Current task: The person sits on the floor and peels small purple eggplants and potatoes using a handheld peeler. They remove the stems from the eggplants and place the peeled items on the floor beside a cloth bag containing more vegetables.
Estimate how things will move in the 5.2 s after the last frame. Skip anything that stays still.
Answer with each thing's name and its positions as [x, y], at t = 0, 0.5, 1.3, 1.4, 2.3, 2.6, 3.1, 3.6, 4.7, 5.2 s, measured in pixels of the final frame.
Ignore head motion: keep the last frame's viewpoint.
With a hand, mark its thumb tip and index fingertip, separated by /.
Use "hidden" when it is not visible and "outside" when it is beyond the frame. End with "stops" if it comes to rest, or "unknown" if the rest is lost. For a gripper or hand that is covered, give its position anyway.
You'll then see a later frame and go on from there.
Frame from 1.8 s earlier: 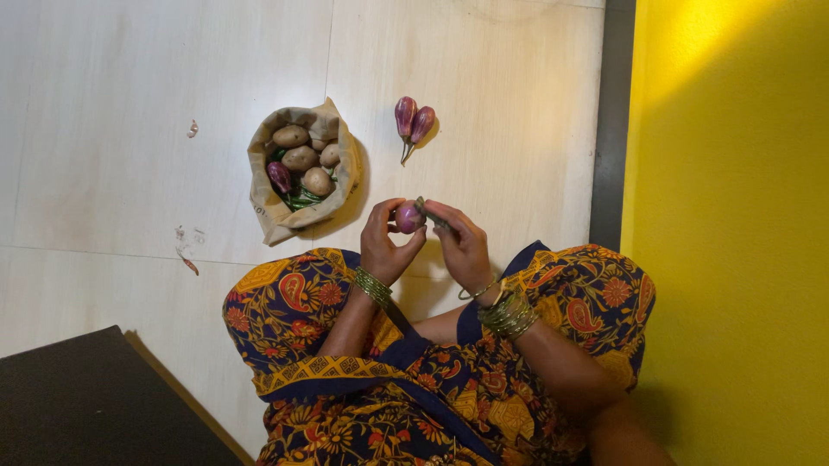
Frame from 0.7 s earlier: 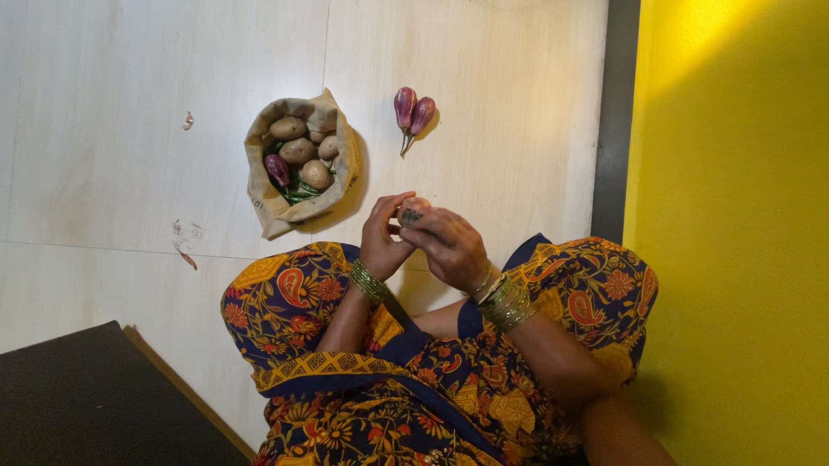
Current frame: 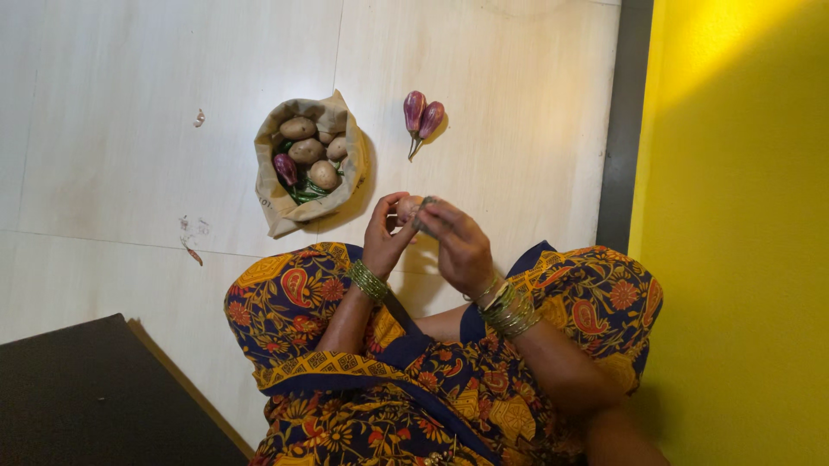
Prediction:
round pinkish onion: [411, 208] [417, 211] [414, 213] [415, 212] [418, 217] [416, 219] [417, 222] [455, 212] [512, 131] [518, 140]
dark green scrub pad: [426, 215] [449, 205] [445, 212] [446, 207] [436, 208] [425, 215] [424, 216] [469, 208] [515, 123] [530, 126]
small purple eggplant: [285, 168] [285, 168] [285, 168] [285, 168] [285, 168] [285, 168] [285, 168] [285, 168] [348, 190] [412, 199]
left hand: [419, 222]/[408, 194] [423, 227]/[410, 190] [419, 228]/[410, 190] [420, 227]/[405, 193] [431, 229]/[413, 201] [430, 228]/[409, 204] [422, 230]/[407, 208] [425, 224]/[406, 179] [365, 203]/[338, 173] [402, 188]/[411, 191]
right hand: [446, 229]/[426, 209] [453, 209]/[448, 184] [444, 212]/[433, 194] [447, 208]/[440, 189] [438, 213]/[431, 194] [423, 236]/[429, 203] [421, 237]/[428, 202] [451, 214]/[459, 189] [498, 141]/[517, 112] [532, 133]/[541, 120]

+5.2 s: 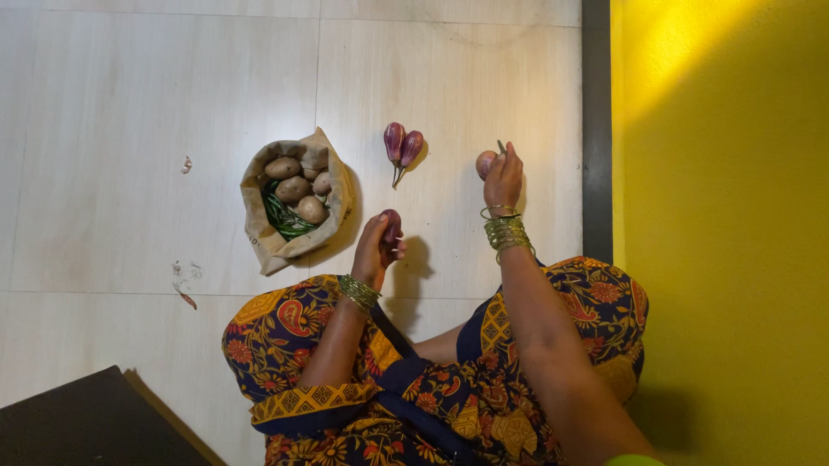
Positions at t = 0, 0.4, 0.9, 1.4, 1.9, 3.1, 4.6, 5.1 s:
dark green scrub pad: [501, 150] [528, 115] [405, 234] [420, 223] [418, 227] [412, 235] [418, 229] [398, 226]
small purple eggplant: [390, 227] [387, 224] [401, 244] [404, 238] [402, 237] [406, 229] [405, 239] [397, 244]
left hand: [381, 217]/[391, 219] [377, 214]/[395, 214] [392, 226]/[416, 217] [391, 232]/[412, 217] [392, 229]/[411, 222] [395, 227]/[407, 207] [393, 227]/[416, 229] [392, 221]/[408, 244]
right hand: [503, 156]/[511, 144] [536, 124]/[536, 109] [427, 242]/[403, 224] [438, 234]/[417, 208] [432, 236]/[414, 210] [426, 249]/[405, 230] [434, 239]/[412, 215] [417, 252]/[398, 227]

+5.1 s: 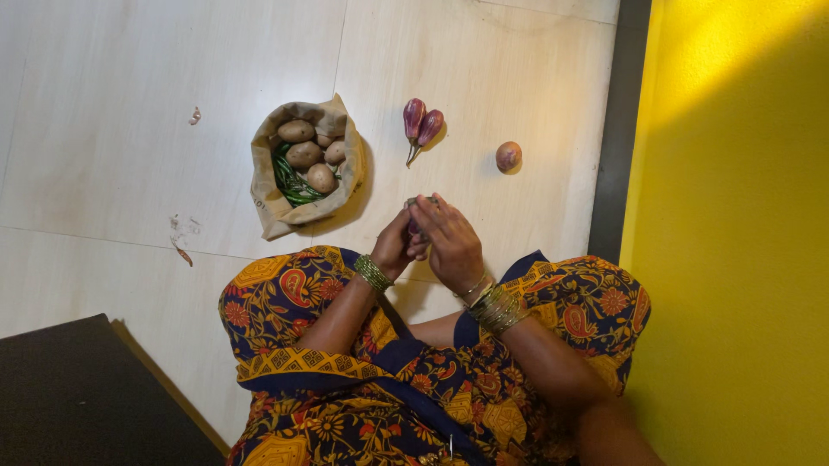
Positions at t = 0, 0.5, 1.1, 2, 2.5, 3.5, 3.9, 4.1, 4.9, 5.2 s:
dark green scrub pad: [417, 206] [428, 208] [430, 201] [427, 210] [423, 208] [430, 206] [415, 219] [430, 204] [437, 208] [437, 209]
left hand: [408, 201]/[422, 226] [399, 197]/[427, 204] [395, 196]/[421, 219] [390, 194]/[415, 222] [399, 197]/[417, 231] [399, 203]/[426, 206] [399, 196]/[425, 217] [403, 198]/[425, 222] [433, 229]/[437, 208] [412, 208]/[429, 193]
right hand: [432, 234]/[417, 206] [443, 225]/[425, 204] [448, 220]/[429, 193] [444, 227]/[422, 202] [440, 227]/[418, 203] [443, 222]/[428, 196] [427, 238]/[409, 217] [444, 217]/[431, 193] [453, 223]/[435, 201] [451, 227]/[432, 199]

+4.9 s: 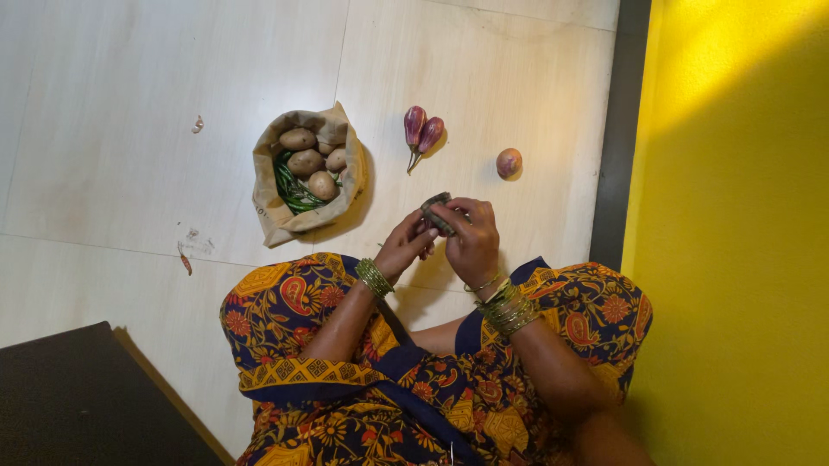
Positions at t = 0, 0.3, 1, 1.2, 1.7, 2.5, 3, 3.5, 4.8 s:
dark green scrub pad: [438, 212] [438, 213] [421, 230] [443, 207] [440, 213] [441, 208] [435, 213] [427, 224] [432, 228]
left hand: [434, 233]/[438, 211] [413, 212]/[430, 197] [410, 210]/[427, 197] [414, 213]/[433, 200] [412, 211]/[434, 204] [407, 206]/[427, 225] [402, 206]/[417, 226] [403, 205]/[423, 223] [417, 216]/[421, 197]
right hand: [454, 227]/[436, 205] [451, 231]/[433, 203] [434, 242]/[412, 216] [454, 229]/[437, 192] [448, 233]/[434, 200] [454, 229]/[437, 193] [448, 234]/[430, 200] [440, 241]/[418, 214] [443, 243]/[423, 215]

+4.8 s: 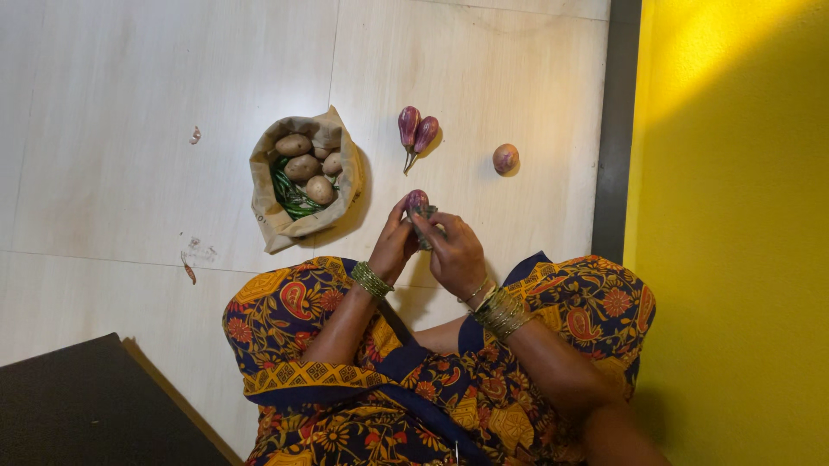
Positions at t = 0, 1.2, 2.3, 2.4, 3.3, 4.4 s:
dark green scrub pad: [425, 227] [430, 212] [428, 211] [434, 210] [447, 200] [455, 190]
small purple eggplant: [417, 207] [416, 213] [415, 220] [414, 217] [386, 205] [386, 127]
left hand: [411, 216]/[414, 196] [410, 210]/[419, 198] [400, 209]/[417, 229] [397, 205]/[418, 224] [392, 202]/[389, 201] [385, 134]/[372, 103]
right hand: [437, 241]/[416, 214] [441, 226]/[429, 199] [445, 231]/[424, 198] [444, 225]/[429, 193] [456, 214]/[446, 184] [463, 200]/[454, 174]

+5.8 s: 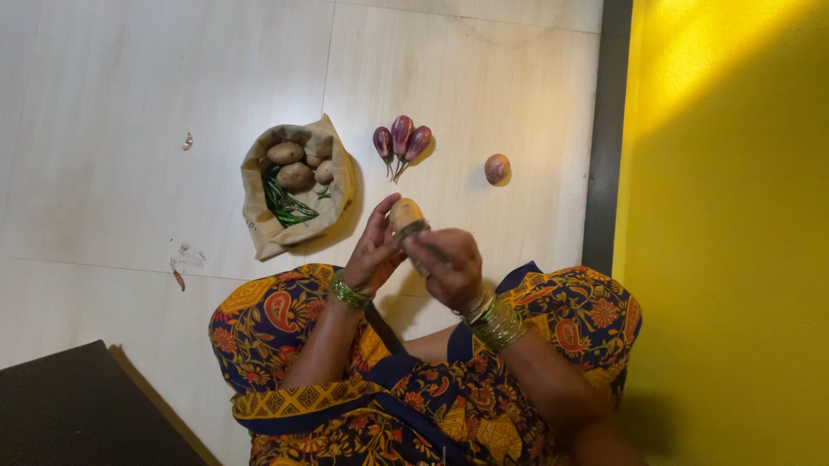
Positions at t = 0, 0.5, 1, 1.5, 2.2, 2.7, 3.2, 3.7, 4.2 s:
dark green scrub pad: [414, 242] [417, 231] [410, 231] [406, 223] [425, 219] [414, 225] [417, 224] [416, 221] [427, 221]
light brown potato: [407, 217] [402, 217] [403, 218] [408, 216] [413, 229] [414, 227] [417, 229] [409, 215] [423, 226]
left hand: [401, 238]/[397, 196] [399, 238]/[400, 191] [402, 239]/[400, 194] [412, 242]/[403, 200] [425, 252]/[410, 206] [425, 247]/[416, 203] [429, 249]/[414, 210] [419, 235]/[399, 202] [429, 248]/[416, 205]
right hand: [418, 253]/[408, 240] [435, 247]/[415, 218] [413, 260]/[411, 222] [393, 278]/[405, 222] [428, 245]/[428, 204] [409, 255]/[409, 222] [425, 240]/[418, 223] [418, 244]/[413, 222] [430, 236]/[426, 216]

